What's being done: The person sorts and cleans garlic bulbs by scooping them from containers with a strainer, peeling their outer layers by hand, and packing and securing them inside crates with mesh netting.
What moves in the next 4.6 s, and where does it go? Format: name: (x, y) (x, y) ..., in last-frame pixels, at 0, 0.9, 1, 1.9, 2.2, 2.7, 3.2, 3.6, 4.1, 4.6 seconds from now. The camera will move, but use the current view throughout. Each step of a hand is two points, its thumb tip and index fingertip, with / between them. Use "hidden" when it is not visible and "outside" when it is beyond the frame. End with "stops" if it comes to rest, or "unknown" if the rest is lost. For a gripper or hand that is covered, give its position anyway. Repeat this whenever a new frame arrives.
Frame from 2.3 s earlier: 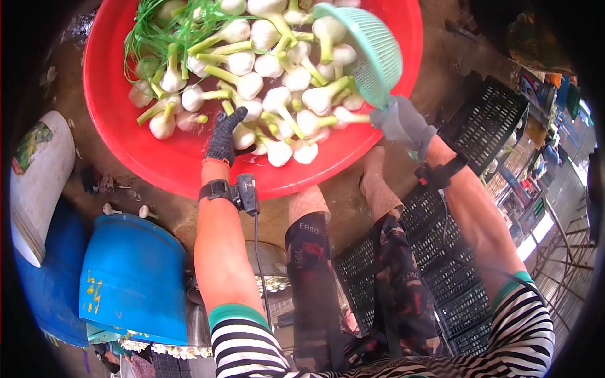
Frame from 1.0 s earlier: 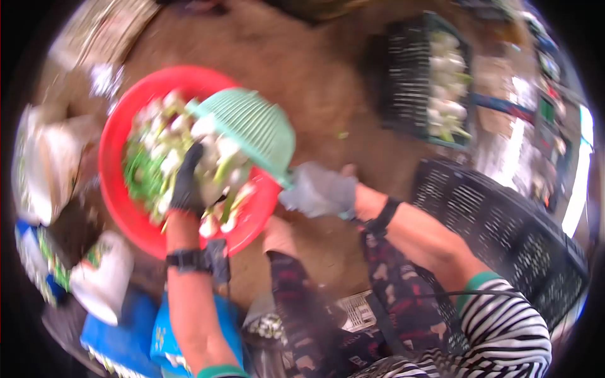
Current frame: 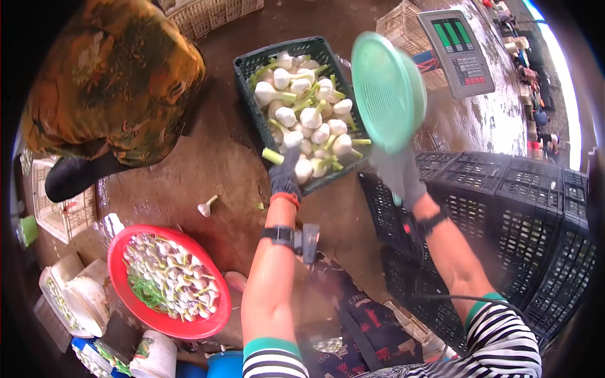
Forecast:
mint green plastic strainer: (388, 92) (390, 200) (382, 199) (271, 224) (220, 219) (260, 208) (245, 225) (222, 216) (229, 210) (274, 224)
white garlic bulb with stem: (292, 141) (327, 262) (331, 265) hidden hidden hidden hidden (258, 243) (270, 242) (294, 271)
white garlic bulb with stem: hidden (377, 97) (377, 97) (377, 97) (377, 97) hidden hidden hidden (371, 102) (348, 135)
left hand: (295, 147)/(295, 151) (337, 254)/(338, 246) (337, 253)/(341, 246) (263, 259)/(268, 256) (223, 256)/(227, 252) (269, 242)/(269, 237) (262, 251)/(267, 245) (239, 235)/(248, 234) (261, 234)/(254, 233) (281, 255)/(276, 253)
right hand: (376, 157)/(374, 162) (387, 259)/(381, 268) (380, 259)/(374, 266) (288, 286)/(282, 285) (318, 210)/(313, 203) (339, 66)/(337, 63) (376, 91)/(374, 91) (381, 100)/(391, 90) (384, 109)/(382, 109) (367, 140)/(363, 141)

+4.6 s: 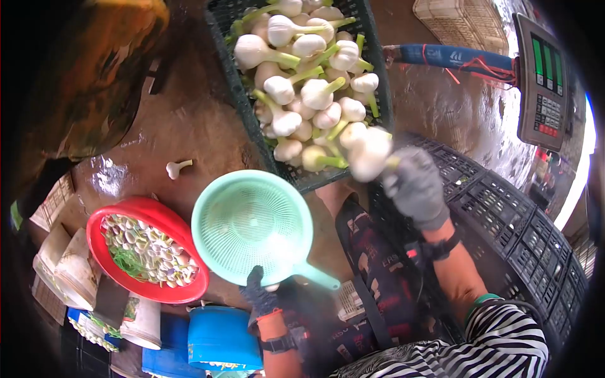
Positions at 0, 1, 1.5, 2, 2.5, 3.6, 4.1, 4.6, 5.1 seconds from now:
mint green plastic strainer: (252, 227) (247, 233) (265, 227) (251, 235) (251, 234) (265, 212) (265, 218) (254, 223) (262, 217)
white garlic bulb with stem: (371, 154) (236, 215) (253, 203) (239, 209) (240, 209) (254, 186) (256, 191) (244, 194) (253, 187)
white garlic bulb with long stem: hidden (329, 117) (260, 249) (230, 243) (231, 241) (238, 219) (238, 224) (227, 225) (232, 219)
small white garlic bulb: hidden hidden hidden hidden hidden hidden hidden (265, 231) (272, 212)
white garlic bulb with stem: hidden hidden hidden hidden hidden hidden hidden (324, 6) outside
left hand: (258, 269)/(254, 261) (256, 275)/(254, 269) (273, 271)/(266, 262) (263, 279)/(257, 266) (264, 278)/(260, 269) (278, 263)/(269, 257) (275, 269)/(268, 263) (265, 272)/(249, 259) (276, 271)/(260, 260)
right hand: (395, 168)/(389, 166) (317, 123)/(338, 89) (309, 256)/(302, 221) (324, 143)/(319, 126) (319, 86)/(316, 61) (345, 136)/(342, 127) (335, 89)/(335, 79) outside (368, 5)/(361, 0)

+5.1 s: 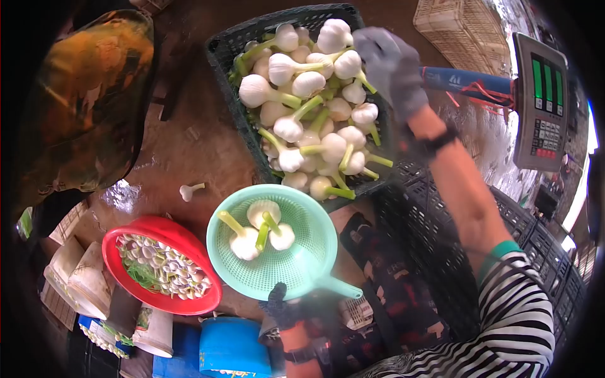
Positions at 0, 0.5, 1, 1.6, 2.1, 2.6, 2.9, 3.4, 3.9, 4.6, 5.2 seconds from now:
mint green plastic strainer: (272, 242) (269, 253) (266, 255) (267, 248) (271, 240) (275, 239) (281, 241) (276, 249) (268, 254) (265, 250) (264, 249)
white garlic bulb with stem: (264, 215) (264, 227) (257, 228) (260, 222) (272, 213) (284, 215) (292, 216) (275, 222) (260, 229) (257, 225) (256, 224)
white garlic bulb with long stem: (245, 244) (243, 249) (240, 252) (241, 246) (247, 235) (251, 233) (258, 235) (249, 245) (243, 250) stops
small white garlic bulb: (282, 237) (283, 244) (282, 239) (283, 235) (289, 230) (296, 225) (302, 225) (294, 233) (283, 238) (281, 235) (279, 234)
white garlic bulb with stem: (334, 36) (266, 265) (267, 266) (268, 262) (271, 261) (276, 261) (285, 262) (277, 265) (268, 266) (266, 262) (265, 262)
white garlic bulb with stem: hidden hidden hidden hidden (321, 282) (350, 293) (359, 285) (311, 261) (296, 260) (293, 255) (293, 255)
left hand: (285, 290)/(271, 280) (280, 298)/(273, 288) (280, 298)/(270, 287) (285, 296)/(274, 287) (281, 290)/(283, 282) (289, 290)/(284, 275) (297, 290)/(295, 278) (292, 302)/(286, 289) (282, 297)/(277, 286) (282, 293)/(272, 281) (277, 293)/(274, 283)
right hand: (364, 44)/(357, 40) (330, 139)/(335, 130) (329, 146)/(330, 143) (326, 141)/(331, 138) (343, 293)/(332, 270) (347, 336)/(334, 319) (355, 325)/(343, 311) (375, 285)/(365, 270) (324, 105)/(320, 101) (330, 105)/(332, 107) (354, 128)/(346, 120)

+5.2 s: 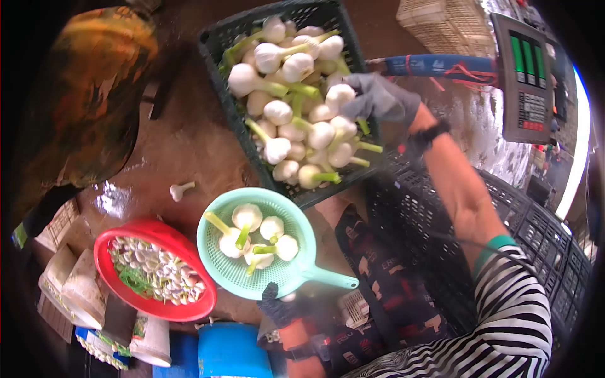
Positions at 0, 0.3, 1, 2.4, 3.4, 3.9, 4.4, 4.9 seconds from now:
mint green plastic strainer: (256, 243) (254, 242) (250, 247) (200, 212) (205, 213) stops
white garlic bulb with stem: (247, 217) (248, 215) (244, 218) (195, 196) (195, 205) (195, 205) hidden hidden
white garlic bulb with long stem: (233, 243) (229, 240) (225, 246) (200, 210) (200, 217) stops
small white garlic bulb: (271, 228) (268, 225) (265, 225) (208, 194) (207, 203) (207, 203) hidden hidden
white garlic bulb with stem: (258, 256) (253, 258) (252, 263) (202, 221) (178, 239) hidden hidden hidden
white garlic bulb with stem: (286, 248) (287, 249) (290, 254) (208, 209) (182, 233) hidden hidden hidden
white garlic bulb with stem: (340, 97) (305, 282) (268, 274) (209, 221) (197, 235) hidden hidden hidden
white garlic bulb with stem: (177, 192) (177, 192) (177, 192) (177, 192) (149, 207) hidden hidden hidden
left hand: (271, 287)/(268, 277) (272, 286)/(274, 275) (279, 286)/(280, 274) (194, 247)/(201, 239) (186, 280)/(187, 273) (202, 228)/(195, 223) (190, 271)/(190, 271) (178, 273)/(177, 269)
right hand: (341, 107)/(333, 101) (337, 297)/(314, 277) (372, 299)/(378, 263) (233, 217)/(238, 209) (139, 213)/(141, 202) (186, 245)/(183, 237) (233, 239)/(230, 233) (328, 206)/(326, 197)

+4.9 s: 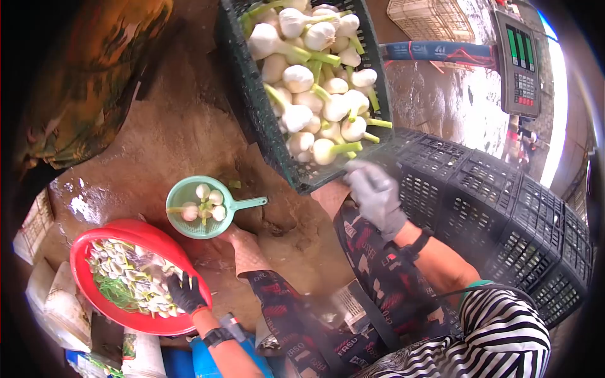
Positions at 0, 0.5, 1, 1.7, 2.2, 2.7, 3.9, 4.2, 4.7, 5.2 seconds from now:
mint green plastic strainer: (200, 207) (200, 207) (200, 207) (200, 207) (200, 207) (200, 207) (200, 207) (200, 207) (200, 207) (187, 212)
white garlic bulb with long stem: (189, 212) (189, 212) (189, 212) (189, 212) (189, 212) (189, 212) (189, 212) (189, 212) (189, 212) (176, 212)
white garlic bulb with stem: hidden hidden hidden (381, 119) (422, 103) (355, 78) hidden hidden hidden hidden
left hand: (169, 279)/(167, 274) (305, 65)/(306, 42) (332, 94)/(327, 71) (366, 71)/(345, 81) (340, 54)/(321, 58) (306, 139)/(296, 132) (330, 153)/(327, 138) (333, 162)/(326, 146) (229, 249)/(223, 249) (188, 222)/(183, 218)
right hand: (356, 175)/(351, 167) (361, 78)/(365, 69) (391, 81)/(390, 67) (382, 120)/(385, 115) (432, 102)/(422, 101) (361, 92)/(361, 70) (357, 135)/(346, 129) (392, 140)/(388, 126) (354, 219)/(348, 213) (224, 231)/(223, 225)

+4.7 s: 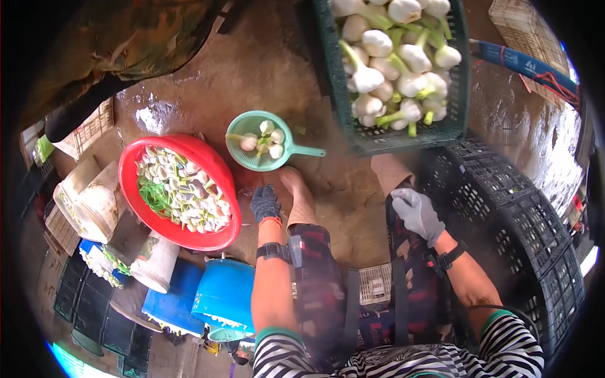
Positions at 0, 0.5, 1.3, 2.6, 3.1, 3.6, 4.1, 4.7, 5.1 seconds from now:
mint green plastic strainer: (260, 141) (244, 142) (234, 136) stops
dark green crate of garlic: (395, 64) (395, 64) (395, 64) (395, 64) (395, 64) (395, 64) (395, 64) (383, 44) (381, 48)
green plastic tie strip: hidden hidden hidden (210, 204) (246, 199) (336, 180) (341, 208) (358, 208) (358, 208)
white garlic bulb with long stem: (249, 143) (235, 140) (227, 127) (227, 127) (227, 127) (227, 127) hidden hidden hidden
left hand: (272, 186)/(268, 185) (243, 152)/(240, 146) (249, 234)/(244, 230) (164, 202)/(166, 200) (192, 224)/(199, 212) (332, 256)/(331, 222) (424, 218)/(421, 181) (328, 94)/(332, 93) (335, 122)/(336, 113)
right hand: (397, 201)/(394, 193) (274, 170)/(276, 164) (328, 176)/(329, 168) (199, 233)/(198, 231) (248, 233)/(234, 221) (356, 248)/(341, 235) (507, 154)/(504, 140) (458, 114)/(446, 107) (460, 139)/(455, 125)

